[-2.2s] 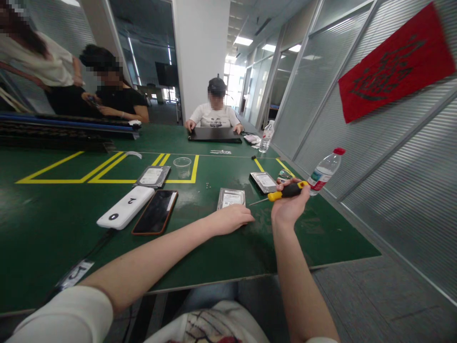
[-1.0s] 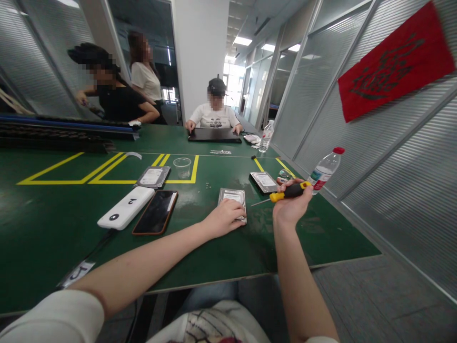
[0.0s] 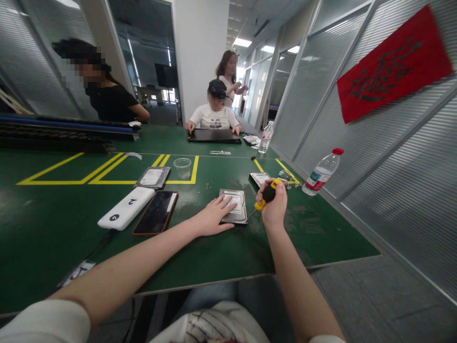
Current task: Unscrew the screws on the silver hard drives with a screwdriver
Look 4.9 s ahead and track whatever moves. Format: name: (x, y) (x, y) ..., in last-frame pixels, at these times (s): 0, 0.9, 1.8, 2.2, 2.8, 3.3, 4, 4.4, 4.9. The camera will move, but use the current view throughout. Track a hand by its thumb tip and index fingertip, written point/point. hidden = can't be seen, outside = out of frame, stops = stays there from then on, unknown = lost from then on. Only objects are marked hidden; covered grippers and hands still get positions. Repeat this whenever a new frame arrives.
yellow and black screwdriver: (265, 199) (267, 199) (265, 200) (262, 198) (259, 199) (260, 197) (262, 199) (256, 199) (254, 204)
right hand: (280, 182)/(268, 183) (282, 182)/(271, 184) (280, 182)/(266, 183) (267, 182)/(267, 183) (273, 181)/(259, 181) (274, 180)/(262, 181) (267, 183)/(272, 182) (267, 182)/(263, 182) (267, 183)/(255, 183)

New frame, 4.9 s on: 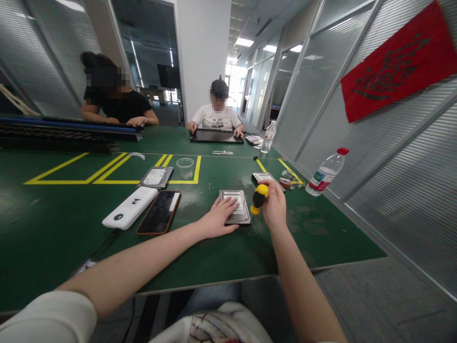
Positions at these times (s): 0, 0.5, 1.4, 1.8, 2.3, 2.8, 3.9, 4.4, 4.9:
yellow and black screwdriver: (257, 204) (201, 252) (270, 194) (268, 196) (266, 196) (265, 195) stops
right hand: (271, 183)/(258, 182) (205, 260)/(200, 242) (276, 175)/(275, 176) (282, 178)/(269, 180) (282, 179)/(266, 182) (274, 176)/(268, 179) (268, 180)/(264, 176) (272, 176)/(265, 179) (276, 174)/(269, 179)

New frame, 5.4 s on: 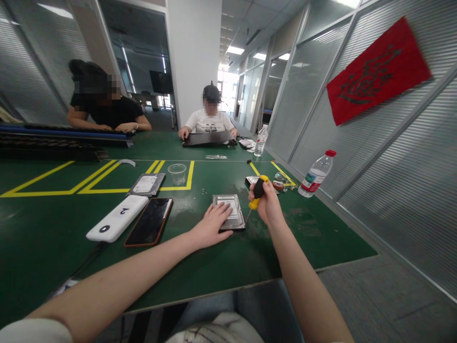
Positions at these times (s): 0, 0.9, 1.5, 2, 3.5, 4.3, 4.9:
yellow and black screwdriver: (256, 198) (255, 198) (256, 199) (254, 198) (237, 182) (230, 191) (230, 190)
silver hard drive: (228, 212) (228, 212) (228, 212) (228, 212) (231, 220) (235, 230) (235, 230)
left hand: (230, 233)/(234, 209) (230, 233)/(234, 209) (230, 233)/(234, 210) (230, 233)/(234, 209) (232, 244)/(241, 224) (233, 261)/(244, 238) (234, 261)/(244, 238)
right hand: (263, 182)/(260, 183) (265, 179)/(254, 184) (268, 177)/(253, 185) (265, 179)/(253, 184) (239, 170)/(243, 174) (229, 179)/(234, 179) (229, 180)/(233, 180)

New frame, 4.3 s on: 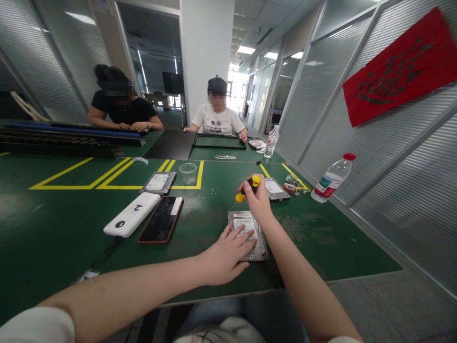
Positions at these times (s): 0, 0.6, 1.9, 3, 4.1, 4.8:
yellow and black screwdriver: (244, 193) (244, 193) (235, 190) stops
right hand: (244, 182)/(248, 181) (244, 182)/(247, 183) (240, 179)/(237, 171) (243, 181)/(241, 175) (233, 185)/(237, 173) (238, 184)/(235, 170)

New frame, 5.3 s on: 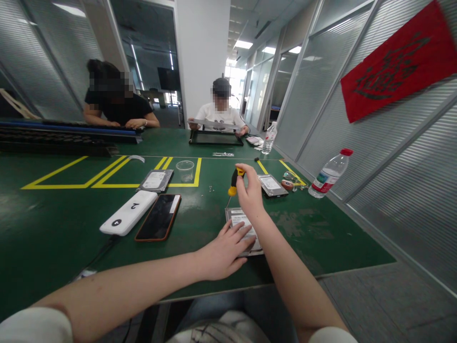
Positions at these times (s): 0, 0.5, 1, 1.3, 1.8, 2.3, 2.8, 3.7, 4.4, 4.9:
right hand: (240, 176)/(235, 168) (238, 177)/(237, 171) (235, 181)/(235, 166) (229, 183)/(235, 165) (230, 184)/(235, 167) (232, 186)/(233, 165) (229, 186)/(229, 168) (236, 182)/(231, 172) (238, 180)/(235, 167) (233, 183)/(232, 167)

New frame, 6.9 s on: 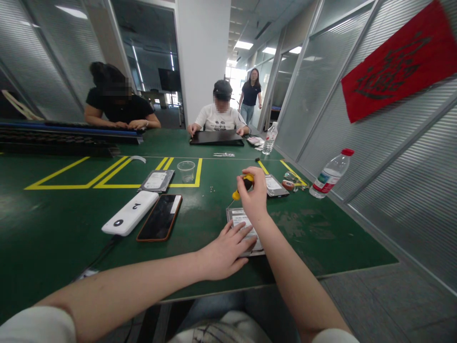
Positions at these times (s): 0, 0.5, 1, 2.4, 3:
left hand: (245, 261)/(260, 237) (244, 261)/(260, 237) (245, 262)/(260, 237) (227, 209)/(227, 214) (227, 208)/(227, 212)
right hand: (240, 178)/(242, 173) (236, 178)/(237, 167) (234, 181)/(237, 171) (237, 182)/(240, 165) (245, 177)/(251, 164)

